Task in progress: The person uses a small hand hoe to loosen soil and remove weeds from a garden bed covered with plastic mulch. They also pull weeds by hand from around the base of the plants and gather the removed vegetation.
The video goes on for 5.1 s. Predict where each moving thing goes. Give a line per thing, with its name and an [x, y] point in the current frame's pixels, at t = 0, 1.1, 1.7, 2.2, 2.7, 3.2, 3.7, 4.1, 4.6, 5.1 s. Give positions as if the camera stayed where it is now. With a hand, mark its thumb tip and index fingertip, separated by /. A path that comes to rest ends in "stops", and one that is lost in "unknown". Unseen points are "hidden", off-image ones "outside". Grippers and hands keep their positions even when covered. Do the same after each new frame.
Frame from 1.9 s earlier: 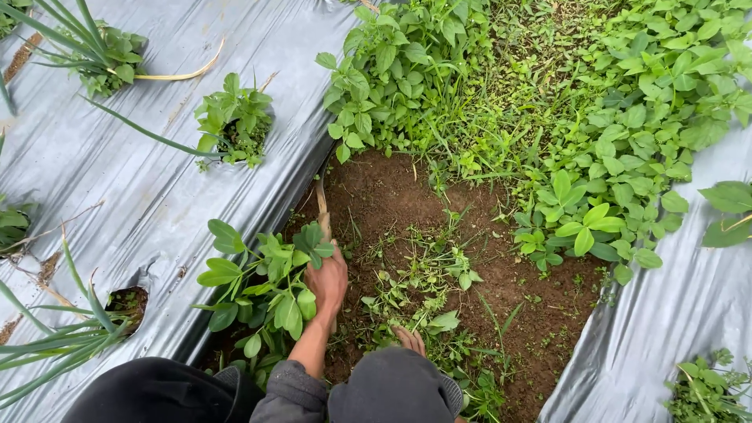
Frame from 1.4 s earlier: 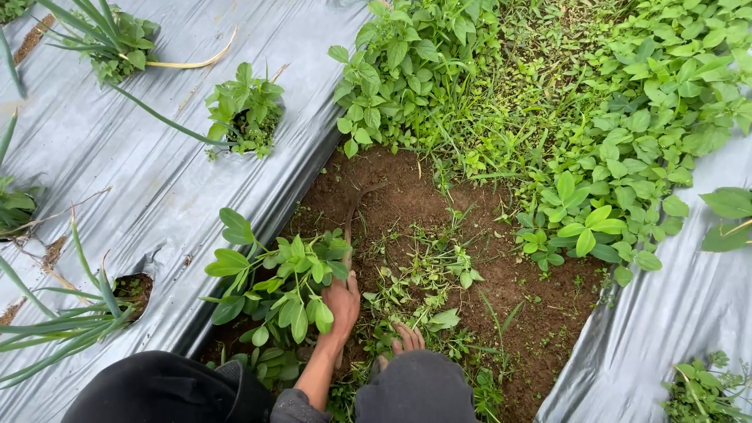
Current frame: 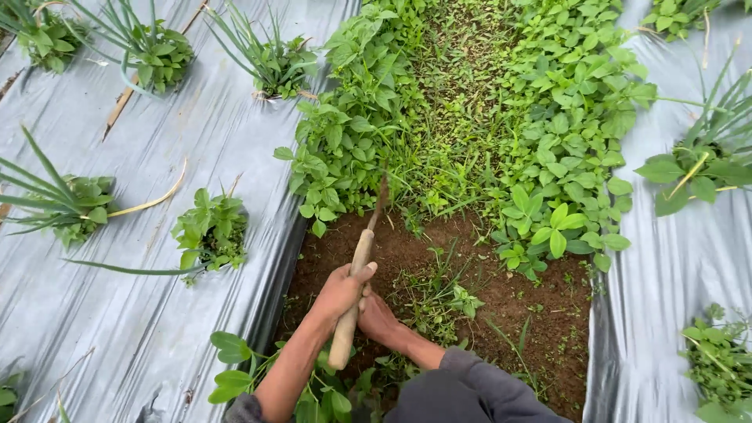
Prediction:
sickle-shaped hand hoe with wooden handle: [364, 244] [454, 261] [436, 240] [423, 230] [443, 253] [435, 254] [393, 268] [400, 261] [401, 274] [399, 265]
pile of cut weeds: [432, 315] [432, 315] [432, 315] [432, 315] [432, 315] [432, 315] [432, 315] [435, 343] stops
left hand: [374, 266]/[368, 276] [444, 324]/[433, 315] [437, 302]/[421, 299] [412, 274]/[391, 278] [417, 288]/[403, 281] [416, 286]/[404, 284] [391, 298]/[381, 294] [410, 296]/[386, 285] [419, 305]/[409, 306] [413, 294]/[405, 293]
right hand: [356, 302]/[361, 306] [511, 190]/[524, 176] [477, 252]/[481, 247] [617, 164]/[608, 153] [494, 208]/[512, 189] [538, 232]/[530, 224] [430, 380]/[428, 352] [461, 319]/[467, 295] [438, 333]/[447, 313] [459, 387]/[465, 375]

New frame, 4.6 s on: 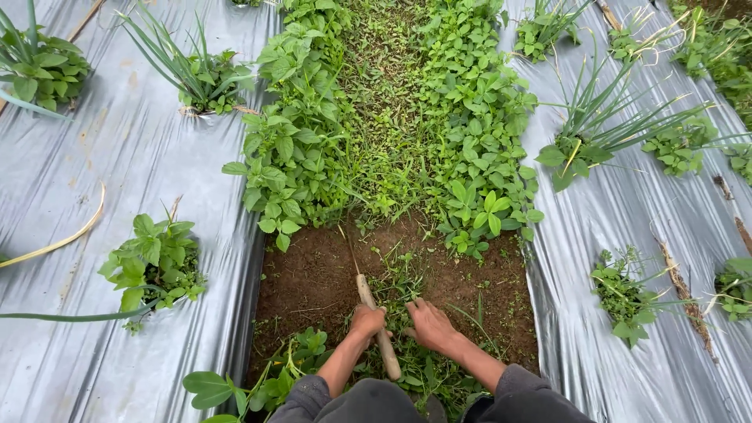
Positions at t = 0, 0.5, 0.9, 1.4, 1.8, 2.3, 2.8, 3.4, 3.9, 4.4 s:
sickle-shaped hand hoe with wooden handle: [362, 283] [360, 274] [371, 275] [423, 236] [433, 235] [423, 246] [418, 246] [418, 252] [418, 235] [415, 218]
pile of cut weeds: [411, 341] [413, 340] [404, 321] stops
left hand: [385, 309]/[374, 313] [379, 299]/[370, 301] [388, 293]/[395, 303] [272, 228]/[241, 217] [256, 222]/[226, 211] [254, 226]/[227, 213] [291, 231]/[253, 201] [367, 316]/[349, 303] [380, 329]/[366, 314] [378, 332]/[366, 319]
right hand: [406, 333]/[409, 312] [437, 376]/[439, 363] [392, 294]/[387, 304] [425, 278]/[427, 268] [431, 265]/[436, 267] [427, 276]/[427, 282] [424, 273]/[415, 284] [423, 286]/[421, 293] [426, 268]/[417, 282] [419, 249]/[426, 242]

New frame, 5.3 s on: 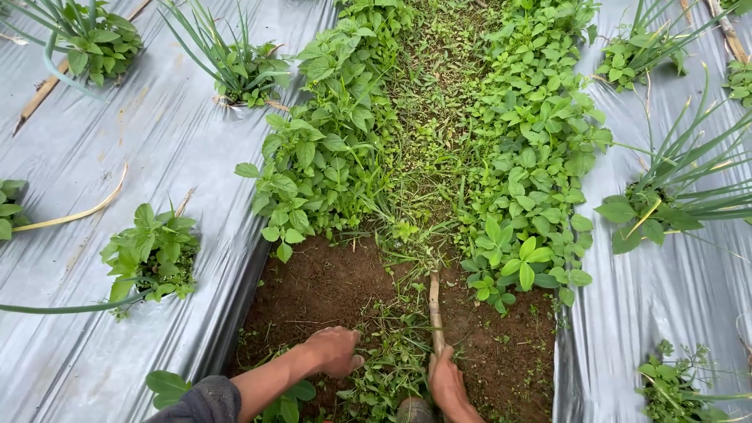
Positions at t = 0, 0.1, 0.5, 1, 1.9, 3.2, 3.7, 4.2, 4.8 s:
sickle-shaped hand hoe with wooden handle: [435, 305] [437, 299] [446, 288] [440, 242] [438, 301] [427, 284] [424, 257] [452, 245] [442, 248]
left hand: [363, 365]/[354, 348] [367, 367]/[358, 348] [363, 362]/[354, 342] [361, 364]/[351, 346] [358, 375]/[347, 363] [363, 370]/[353, 360] [358, 375]/[349, 361] [361, 373]/[351, 359] [357, 380]/[348, 369]
right hand: [437, 351]/[436, 356] [445, 328]/[432, 345] [442, 331]/[445, 331] [441, 277]/[436, 281] [446, 341]/[437, 354] [434, 319]/[426, 331] [426, 296]/[429, 294] [442, 302]/[448, 301] [451, 277]/[431, 302]

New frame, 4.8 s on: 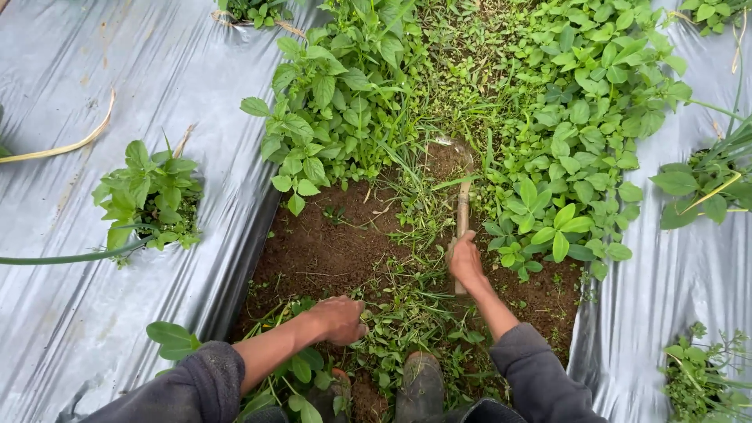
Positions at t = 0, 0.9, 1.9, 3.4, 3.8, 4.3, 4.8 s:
sickle-shaped hand hoe with wooden handle: [463, 202] [469, 211] [457, 269] [441, 261] [453, 212] [488, 209] [473, 250]
right hand: [469, 233]/[445, 257] [470, 245]/[451, 254] [472, 304]/[450, 332] [456, 291]/[438, 321] [460, 251]/[439, 277] [469, 267]/[481, 267] [480, 284]/[469, 296]

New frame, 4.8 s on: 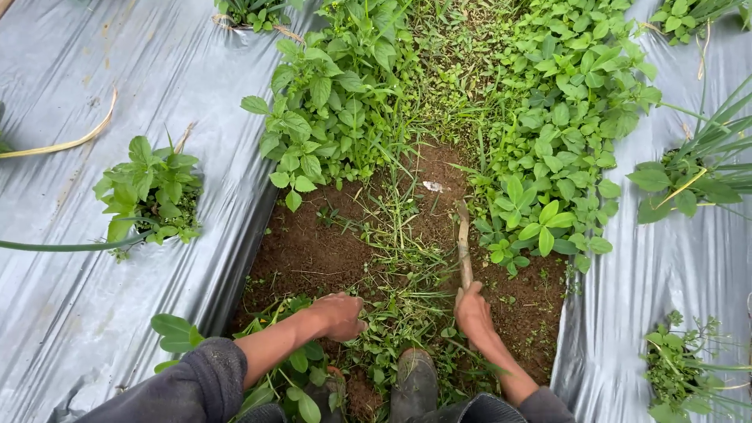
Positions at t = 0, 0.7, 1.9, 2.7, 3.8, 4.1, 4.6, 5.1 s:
sickle-shaped hand hoe with wooden handle: [463, 250] [473, 246] [339, 226] [379, 219] [400, 254] [388, 265] [376, 233] [371, 239]
pile of cut weeds: [399, 315] [399, 315] [399, 315] [398, 335] [409, 316] [408, 316] [405, 328] [408, 324]
left hand: [366, 329]/[357, 316] [395, 312]/[383, 300] [314, 240]/[315, 240] [362, 231]/[358, 223] [399, 265]/[395, 277] [388, 276]/[384, 289] [377, 250]/[371, 263] [373, 256]/[366, 269]
right hand: [470, 283]/[459, 295] [465, 306]/[476, 293] [410, 255]/[409, 243] [390, 362]/[389, 334] [396, 353]/[403, 332] stops

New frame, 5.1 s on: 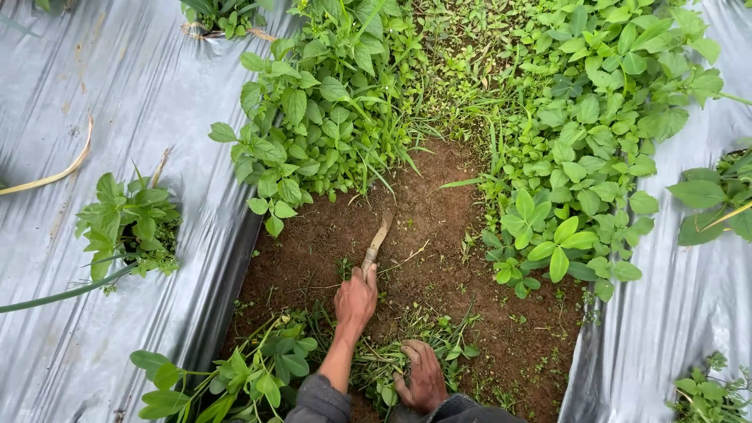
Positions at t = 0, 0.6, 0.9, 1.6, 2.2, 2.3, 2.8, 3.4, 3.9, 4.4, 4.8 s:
sickle-shaped hand hoe with wooden handle: [371, 253] [370, 269] [364, 264] [384, 234] [384, 229] [381, 252] [382, 255] [375, 267] [373, 214] [365, 228] [384, 261]
left hand: [372, 272]/[366, 284] [372, 287]/[372, 299] [367, 283]/[365, 294] [381, 251]/[381, 268] [382, 247]/[380, 264] [382, 263]/[381, 277] [382, 266]/[382, 283] [378, 284]/[378, 296] [372, 232]/[374, 255] [367, 246]/[365, 262] [385, 278]/[385, 291]

